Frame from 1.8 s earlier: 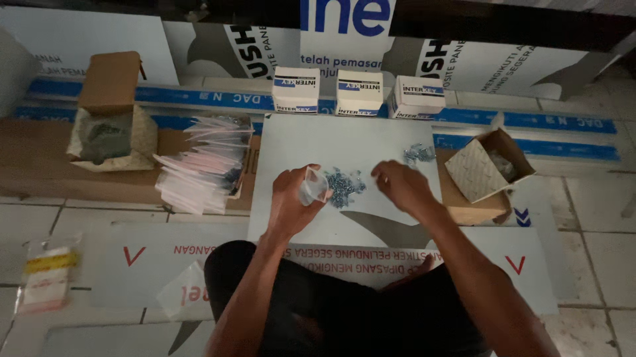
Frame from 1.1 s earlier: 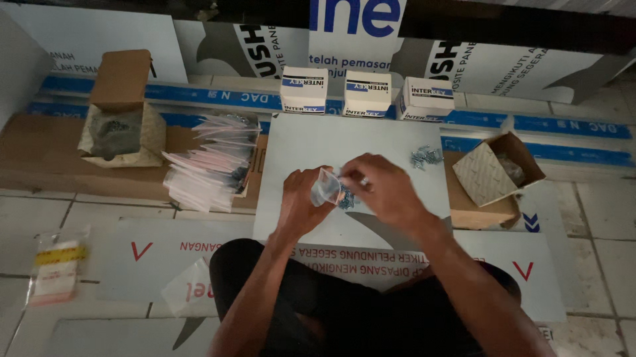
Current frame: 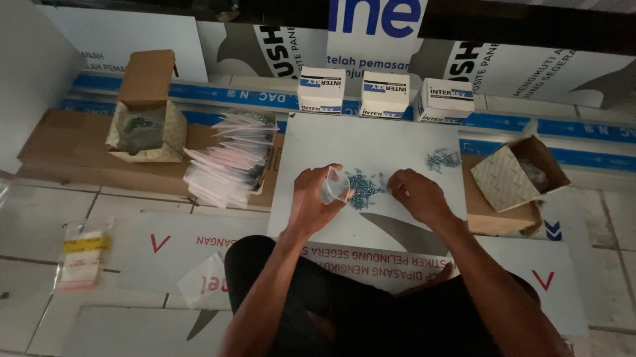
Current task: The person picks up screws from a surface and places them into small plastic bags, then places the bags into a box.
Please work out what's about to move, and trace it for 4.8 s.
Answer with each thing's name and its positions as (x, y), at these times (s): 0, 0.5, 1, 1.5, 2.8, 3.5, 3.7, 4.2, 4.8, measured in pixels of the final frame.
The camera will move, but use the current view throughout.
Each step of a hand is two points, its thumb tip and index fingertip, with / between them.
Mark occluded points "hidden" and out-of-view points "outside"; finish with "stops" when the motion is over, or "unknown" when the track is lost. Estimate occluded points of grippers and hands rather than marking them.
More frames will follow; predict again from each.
right hand: (392, 185)/(391, 182) (355, 183)/(352, 174) (391, 169)/(378, 169) (393, 179)/(396, 179) (382, 178)/(388, 177) (372, 163)/(369, 158) (395, 180)/(392, 177) (392, 175)/(389, 175) (394, 168)/(391, 164)

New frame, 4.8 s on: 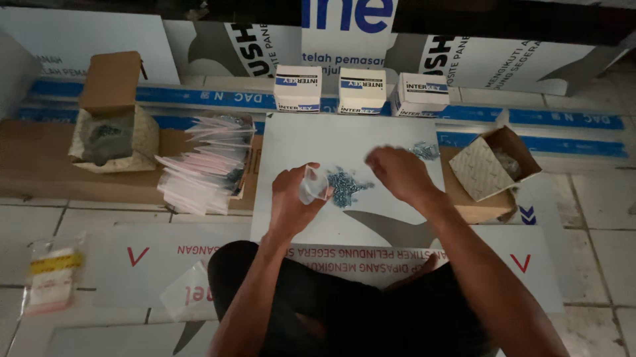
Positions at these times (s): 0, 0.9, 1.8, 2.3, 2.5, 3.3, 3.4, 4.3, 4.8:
small clear zip bag: (314, 184) (318, 186) (311, 183) (306, 182) (301, 180) (309, 182) (308, 182) (303, 182) (312, 182)
right hand: (373, 165)/(370, 161) (350, 177)/(350, 168) (379, 185)/(382, 182) (383, 166)/(376, 161) (376, 185)/(371, 175) (322, 178)/(317, 169) (340, 171)/(334, 158) (369, 182)/(368, 180) (327, 175)/(324, 159)

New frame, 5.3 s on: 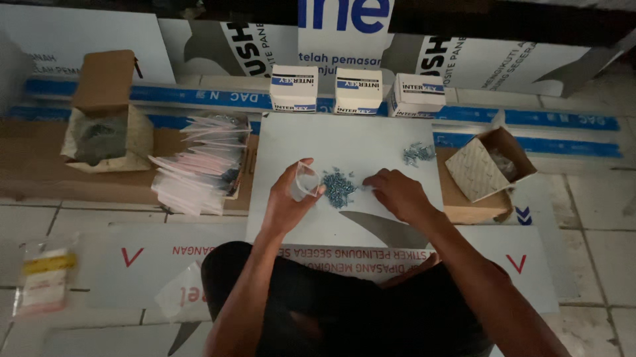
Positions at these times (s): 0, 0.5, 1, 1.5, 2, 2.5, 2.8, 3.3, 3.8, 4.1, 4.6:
small clear zip bag: (305, 181) (286, 176) (283, 178) (313, 184) (310, 181) (284, 178) (284, 179) (302, 177) (315, 186) (305, 180) (313, 187)
left hand: (325, 190)/(310, 160) (284, 171)/(292, 153) (258, 177)/(291, 144) (326, 200)/(325, 166) (328, 192)/(320, 171) (273, 173)/(289, 149) (256, 174)/(283, 146) (317, 196)/(317, 165) (330, 199)/(323, 166) (323, 194)/(314, 162) (330, 197)/(322, 165)
right hand: (373, 189)/(367, 183) (374, 189)/(377, 189) (377, 187)/(377, 187) (362, 173)/(361, 169) (338, 170)/(334, 169) (368, 192)/(367, 188) (372, 189)/(371, 187) (369, 181)/(370, 177) (333, 175)/(329, 170) (371, 189)/(366, 183) (364, 177)/(364, 171)

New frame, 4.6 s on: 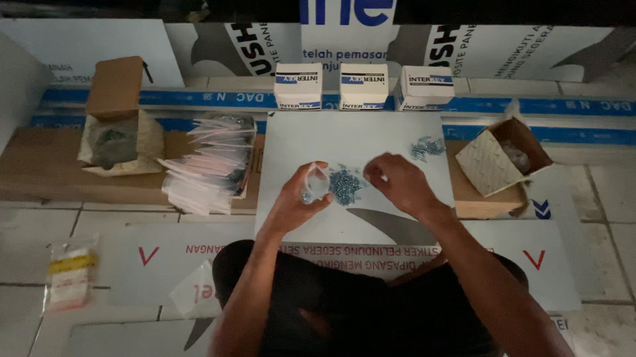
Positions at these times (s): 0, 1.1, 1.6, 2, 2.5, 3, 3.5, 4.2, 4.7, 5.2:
right hand: (367, 173)/(368, 168) (365, 171)/(366, 173) (327, 174)/(323, 161) (384, 173)/(375, 165) (374, 169)/(374, 167) (346, 163)/(343, 156) (358, 192)/(354, 184) (369, 170)/(368, 167) (351, 162)/(346, 156) (363, 177)/(362, 174)

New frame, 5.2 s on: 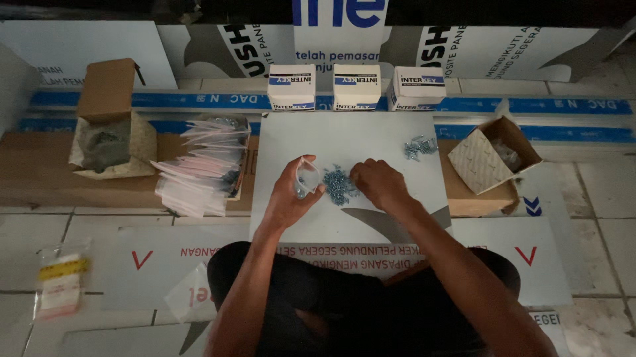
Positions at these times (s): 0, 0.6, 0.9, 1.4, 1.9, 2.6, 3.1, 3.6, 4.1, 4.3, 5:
small clear zip bag: (307, 178) (290, 172) (286, 178) (315, 178) (317, 181) (301, 177) (311, 179) (318, 179) (307, 172) (316, 175) (322, 178)
left hand: (325, 188)/(312, 158) (306, 178)/(297, 149) (284, 170)/(291, 150) (329, 192)/(326, 160) (328, 193)/(324, 164) (318, 189)/(311, 157) (324, 191)/(320, 160) (329, 192)/(324, 159) (321, 185)/(315, 154) (325, 188)/(324, 155) (332, 192)/(331, 159)
right hand: (357, 177)/(355, 175) (361, 183)/(359, 181) (367, 178)/(365, 176) (329, 158)/(327, 157) (325, 162)/(326, 159) (370, 177)/(368, 177) (367, 188)/(366, 186) (326, 170)/(325, 165) (369, 183)/(364, 180) (369, 181)/(369, 178) (337, 173)/(334, 167)

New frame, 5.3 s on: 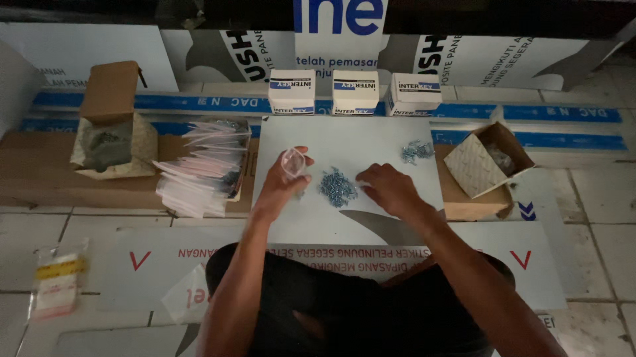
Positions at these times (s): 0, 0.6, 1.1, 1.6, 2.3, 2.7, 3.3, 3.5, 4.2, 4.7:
small clear zip bag: (294, 170) (319, 175) (317, 167) (346, 162) (355, 161) (353, 159) (352, 165) (357, 160) (347, 163) (349, 166)
left hand: (311, 179)/(305, 149) (335, 191)/(331, 158) (321, 182)/(343, 151) (347, 158)/(354, 148) (348, 143)/(352, 143) (345, 140)/(352, 139) (356, 150)/(357, 146) (349, 148)/(348, 147) (325, 128)/(340, 138) (350, 141)/(352, 142)
right hand: (363, 187)/(360, 181) (333, 158)/(332, 152) (346, 181)/(344, 149) (365, 166)/(367, 165) (369, 141)/(364, 144) (364, 143)/(359, 150) (360, 151)/(360, 153) (364, 153)/(360, 161) (362, 171)/(354, 176) (359, 165)/(353, 166)

